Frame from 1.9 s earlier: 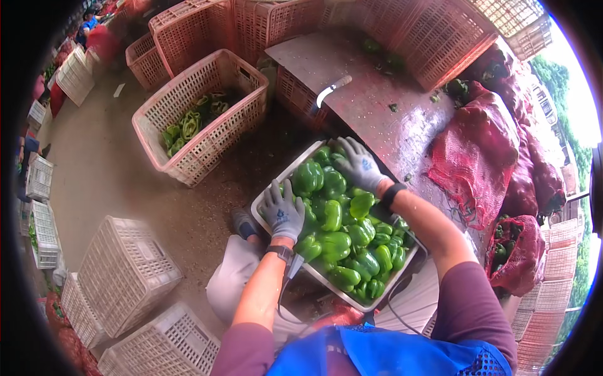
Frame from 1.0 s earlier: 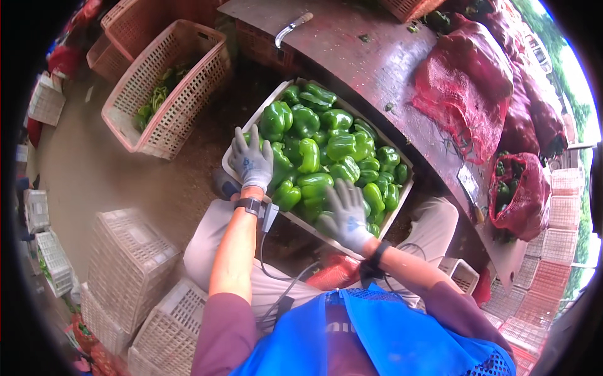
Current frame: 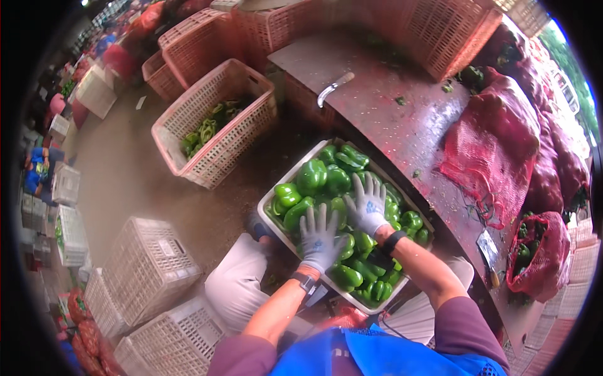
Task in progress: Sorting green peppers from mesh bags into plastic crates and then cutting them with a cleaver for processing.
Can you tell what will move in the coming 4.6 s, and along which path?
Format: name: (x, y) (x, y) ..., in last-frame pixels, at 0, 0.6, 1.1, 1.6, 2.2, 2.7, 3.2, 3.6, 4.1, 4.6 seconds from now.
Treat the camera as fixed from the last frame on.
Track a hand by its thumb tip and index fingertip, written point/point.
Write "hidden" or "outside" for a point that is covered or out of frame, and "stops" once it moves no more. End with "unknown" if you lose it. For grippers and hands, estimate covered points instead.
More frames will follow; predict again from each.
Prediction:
white crate full of green peppers: (346, 222) (346, 222) (346, 222) (346, 222) (346, 224) (350, 219) (342, 219) (347, 226) (334, 234) (260, 238)
left hand: (342, 238)/(332, 212) (335, 229)/(321, 207) (314, 210)/(295, 190) (316, 199)/(300, 180) (286, 162)/(280, 159) (294, 181)/(288, 165) (306, 171)/(300, 181) (310, 173)/(299, 180) (269, 183)/(268, 190) (130, 245)/(146, 251)
right hand: (341, 199)/(351, 175) (303, 165)/(305, 150) (326, 152)/(333, 130) (345, 174)/(351, 152) (411, 249)/(406, 241) (422, 247)/(412, 239) (429, 254)/(416, 246) (428, 259)/(418, 255) (425, 261)/(405, 259) (420, 181)/(395, 196)

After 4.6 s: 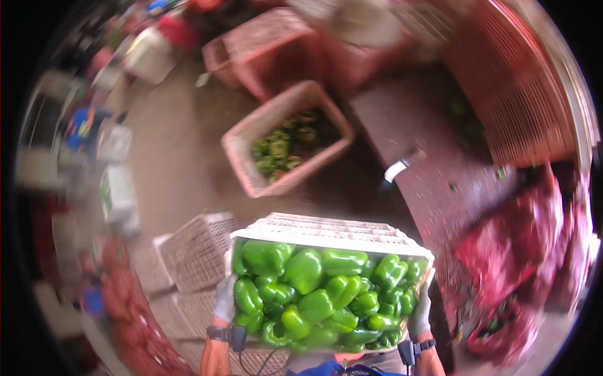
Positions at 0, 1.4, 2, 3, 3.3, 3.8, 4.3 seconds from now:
white crate full of green peppers: (326, 290) (260, 348) outside outside stops
left hand: (233, 274)/(242, 275) outside outside outside outside/(329, 371) (376, 252)/(370, 250) (341, 258)/(338, 255)

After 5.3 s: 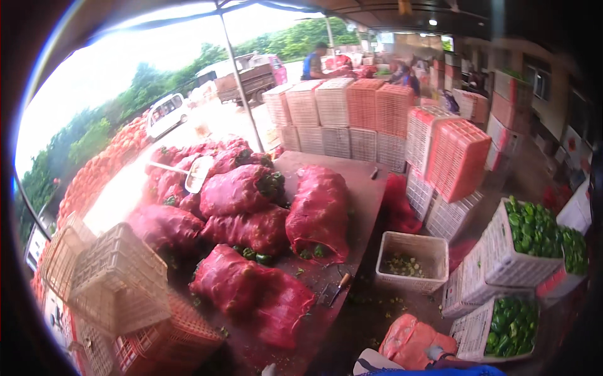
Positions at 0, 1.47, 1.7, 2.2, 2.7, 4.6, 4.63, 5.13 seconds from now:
empty white plastic crate: (118, 280) (118, 286) (120, 288) (165, 292) (269, 332) outside outside outside
left hand: outside (143, 272)/(143, 279) (155, 283)/(149, 284) (118, 343)/(121, 344) outside outside outside outside
right hand: (422, 348)/(424, 350) (175, 304)/(170, 277) (164, 295)/(163, 274) (215, 255)/(214, 244) (312, 265)/(312, 267) (352, 334)/(355, 337) (352, 334)/(356, 338) (341, 334)/(348, 342)

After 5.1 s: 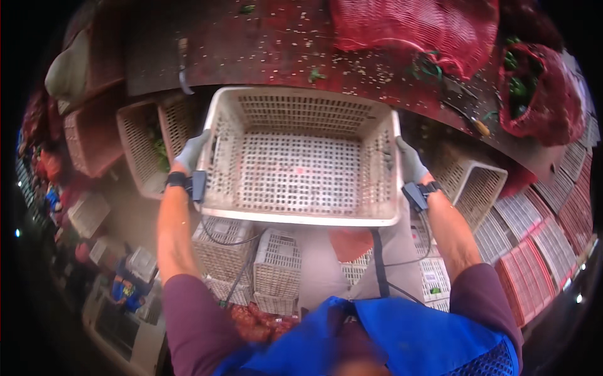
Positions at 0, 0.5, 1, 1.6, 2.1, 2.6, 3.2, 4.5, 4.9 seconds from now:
empty white plastic crate: (301, 158) (304, 158) (311, 147) (345, 146) stops
red mesh bag of peppers: (415, 30) (415, 30) (415, 30) (415, 30) (415, 30) outside outside (418, 37) (413, 56)
left hand: (208, 132)/(215, 145) (206, 128)/(209, 138) (221, 121)/(226, 126) (285, 125)/(280, 118) outside outside outside outside (490, 22)/(482, 22)
right hand: (398, 137)/(383, 150) (396, 128)/(384, 139) (394, 131)/(393, 135) (441, 119)/(444, 113) outside unknown

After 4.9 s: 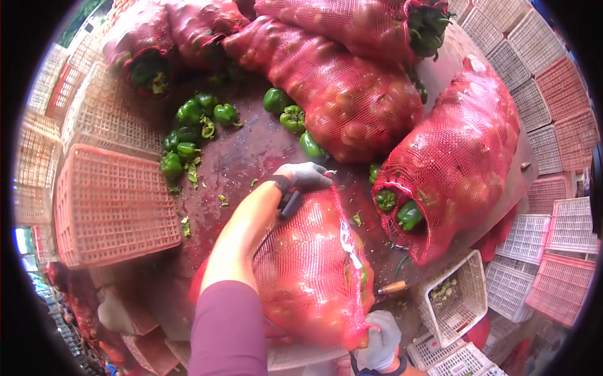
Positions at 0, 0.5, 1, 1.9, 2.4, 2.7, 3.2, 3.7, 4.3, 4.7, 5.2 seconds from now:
red mesh bag of peppers: (306, 268) (297, 273) (158, 313) outside (206, 327) (212, 311) (103, 219) (133, 260) (52, 292) hidden hidden
left hand: (331, 189)/(330, 185) (266, 197)/(270, 196) unknown
right hand: (366, 330)/(365, 322) (408, 284)/(394, 293) unknown

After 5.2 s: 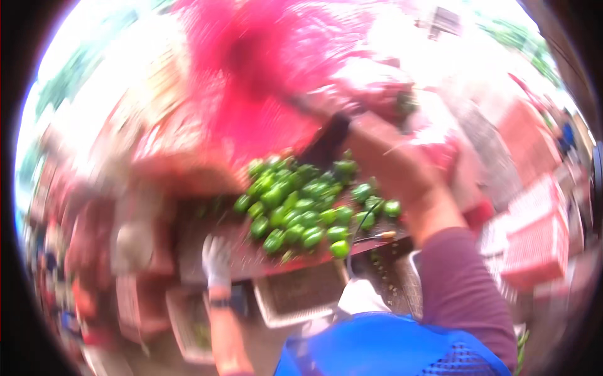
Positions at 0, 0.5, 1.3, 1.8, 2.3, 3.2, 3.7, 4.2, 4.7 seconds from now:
red mesh bag of peppers: (273, 70) (480, 142) hidden hidden hidden hidden hidden hidden hidden
orange sack-covered stool: hidden hidden (353, 336) (353, 336) (353, 336) (348, 321) (350, 326) (354, 309) (354, 309)
left hand: (219, 240)/(217, 233) (266, 297)/(270, 296) (309, 315)/(308, 315) (286, 299)/(286, 299) (280, 282)/(281, 279) (262, 299)/(262, 293) (265, 294)/(266, 289) (273, 285)/(274, 282) (293, 278)/(284, 272)
right hand: (262, 142)/(270, 143) (499, 158)/(501, 158) (355, 278)/(354, 274) (334, 273)/(332, 268) (313, 281)/(308, 277) (344, 333)/(344, 333) (353, 328)/(347, 328) (344, 287)/(339, 280) (376, 240)/(368, 232)

